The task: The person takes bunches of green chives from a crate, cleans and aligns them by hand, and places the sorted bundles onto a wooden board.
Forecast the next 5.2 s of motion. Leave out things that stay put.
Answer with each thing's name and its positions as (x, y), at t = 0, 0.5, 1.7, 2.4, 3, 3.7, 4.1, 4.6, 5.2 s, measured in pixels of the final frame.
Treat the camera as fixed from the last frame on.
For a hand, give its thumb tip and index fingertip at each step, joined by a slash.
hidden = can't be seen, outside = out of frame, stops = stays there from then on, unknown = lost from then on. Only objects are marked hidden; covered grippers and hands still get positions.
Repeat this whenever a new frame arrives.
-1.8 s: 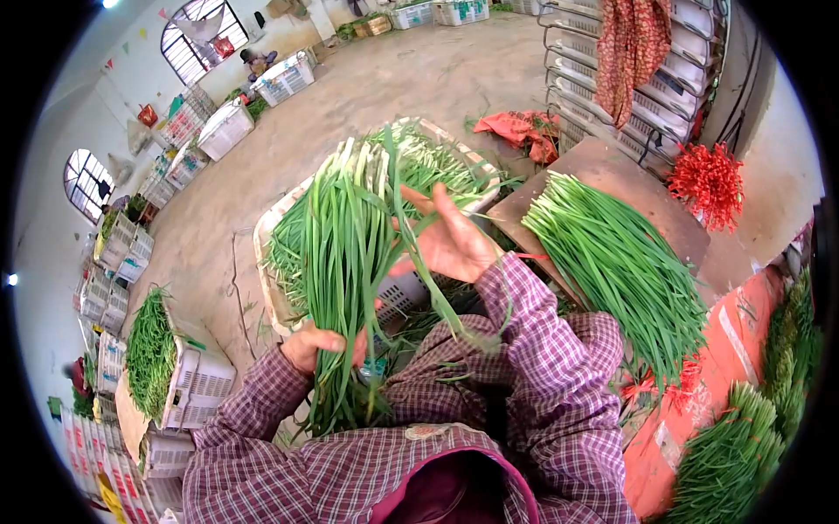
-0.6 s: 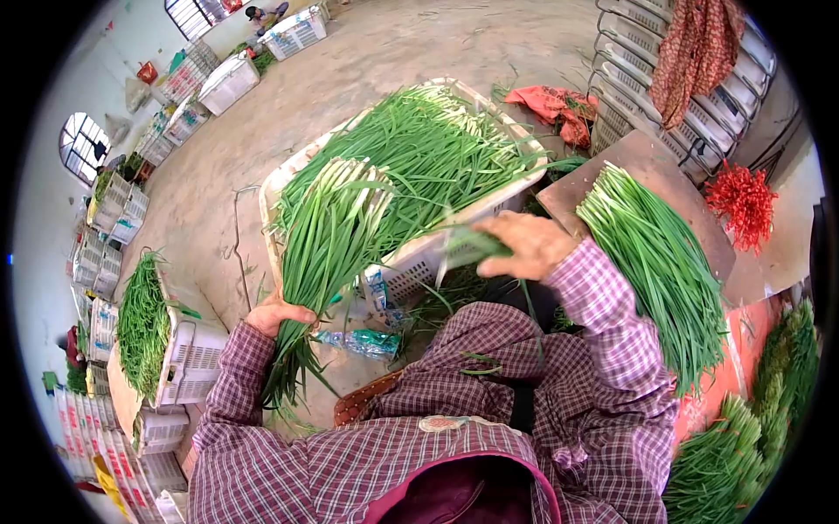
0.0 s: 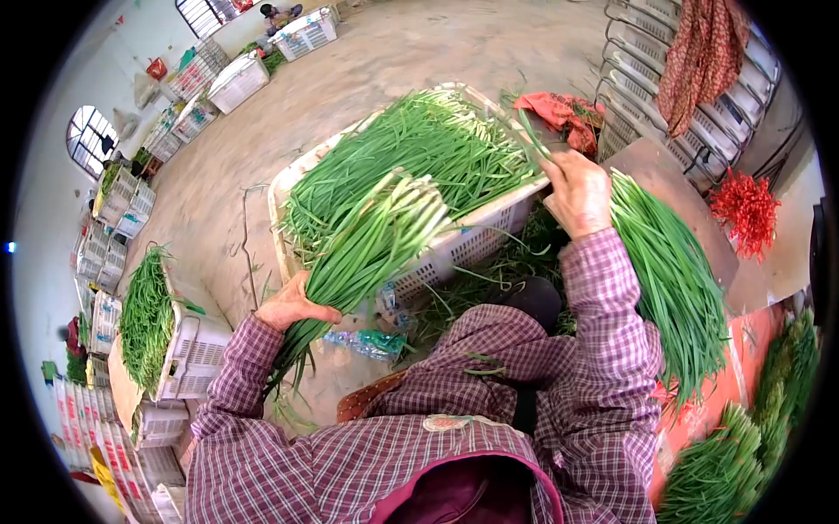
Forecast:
bunch of green chives: (359, 257) (372, 240) (340, 223) (328, 222) (348, 222) (337, 217) (346, 222) (355, 236) (348, 252)
left hand: (338, 318)/(348, 282) (362, 297)/(364, 261) (309, 253)/(312, 210) (291, 249)/(299, 203) (307, 246)/(326, 194) (295, 228)/(306, 191) (299, 232)/(316, 191) (301, 242)/(338, 197) (299, 246)/(339, 210)
right hand: (542, 164)/(546, 161) (434, 206)/(448, 190) (501, 201)/(504, 188) (509, 236)/(510, 227) (435, 225)/(433, 214) (515, 235)/(520, 230) (459, 218)/(468, 219) (446, 183)/(452, 175) (539, 219)/(545, 217)

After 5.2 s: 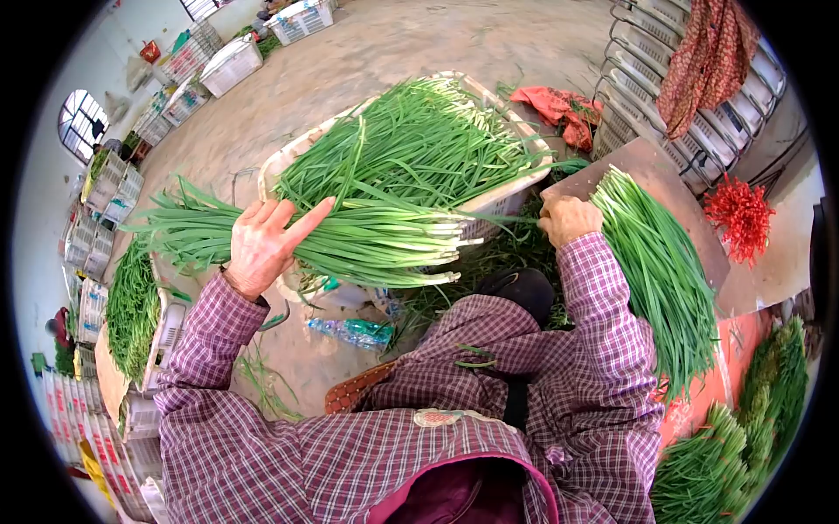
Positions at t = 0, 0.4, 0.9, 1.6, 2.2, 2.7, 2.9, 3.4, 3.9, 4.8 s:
bunch of green chives: (343, 238) (361, 249) (371, 244) (303, 188) (343, 188) (312, 215) (315, 218) (358, 237) (337, 246) (406, 268)
left hand: (292, 231)/(336, 194) (327, 231)/(373, 205) (318, 231)/(365, 198) (286, 256)/(301, 224) (314, 276)/(344, 248) (293, 281)/(309, 250) (299, 286)/(313, 252) (348, 310)/(353, 263) (319, 320)/(332, 289) (378, 336)/(384, 309)
right hand: (538, 212)/(543, 210) (399, 222)/(407, 207) (476, 154)/(472, 162) (509, 228)/(526, 218) (394, 258)/(392, 224) (537, 203)/(537, 202) (477, 275)/(495, 260) (421, 211)/(436, 200) (535, 214)/(551, 200) (479, 176)/(461, 184)

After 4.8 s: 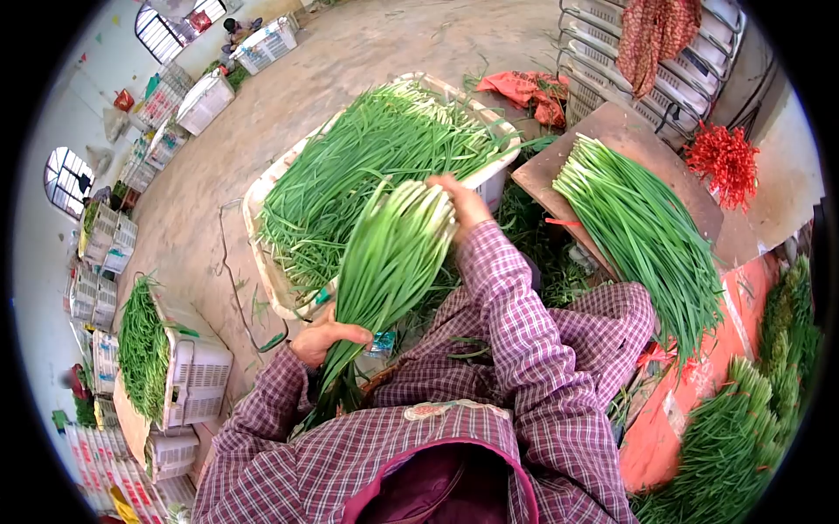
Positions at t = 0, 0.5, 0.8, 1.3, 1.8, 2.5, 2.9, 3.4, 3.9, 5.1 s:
bunch of green chives: (383, 269) (381, 267) (380, 266) (350, 262) (410, 195) (434, 202) (435, 205) (400, 217) (400, 245) (415, 255)
right hand: (442, 169)/(426, 179) (421, 180)/(419, 189) (473, 154)/(471, 155) (509, 130)/(519, 132) (382, 210)/(388, 200) (421, 219)/(405, 212) (419, 231)/(411, 220) (392, 251)/(381, 227) (399, 183)/(418, 190) (398, 153)/(394, 130)

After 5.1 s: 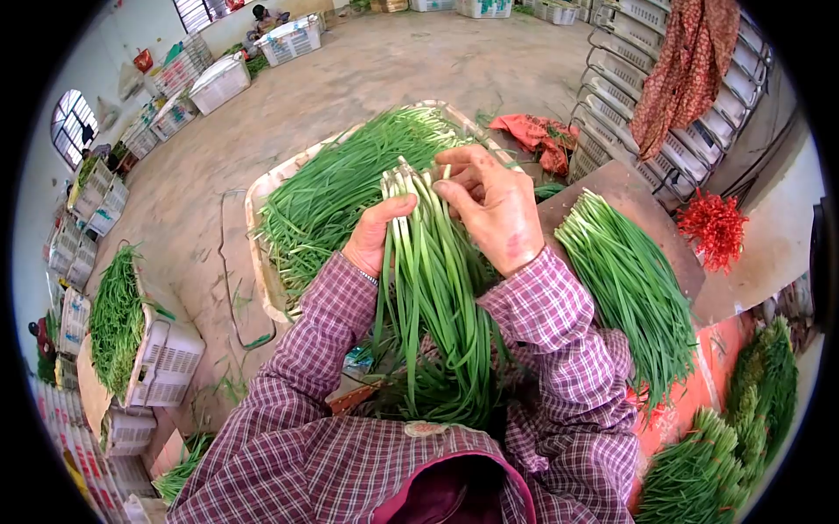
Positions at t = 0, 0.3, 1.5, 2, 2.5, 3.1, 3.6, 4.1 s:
bunch of green chives: (435, 282) (440, 284) (444, 288) (442, 292) (445, 302) (472, 304) (358, 115) (626, 91)
left hand: (401, 197)/(437, 178) (400, 191)/(439, 174) (422, 213)/(443, 195) (439, 233)/(463, 188) (449, 251)/(459, 202) (501, 240)/(507, 221) outside unknown
right hand: (444, 186)/(445, 165) (459, 189)/(457, 161) (441, 201)/(442, 194) (533, 89)/(529, 85) (418, 221)/(411, 186) (475, 145)/(488, 104) (475, 276)/(484, 233) (557, 73)/outside

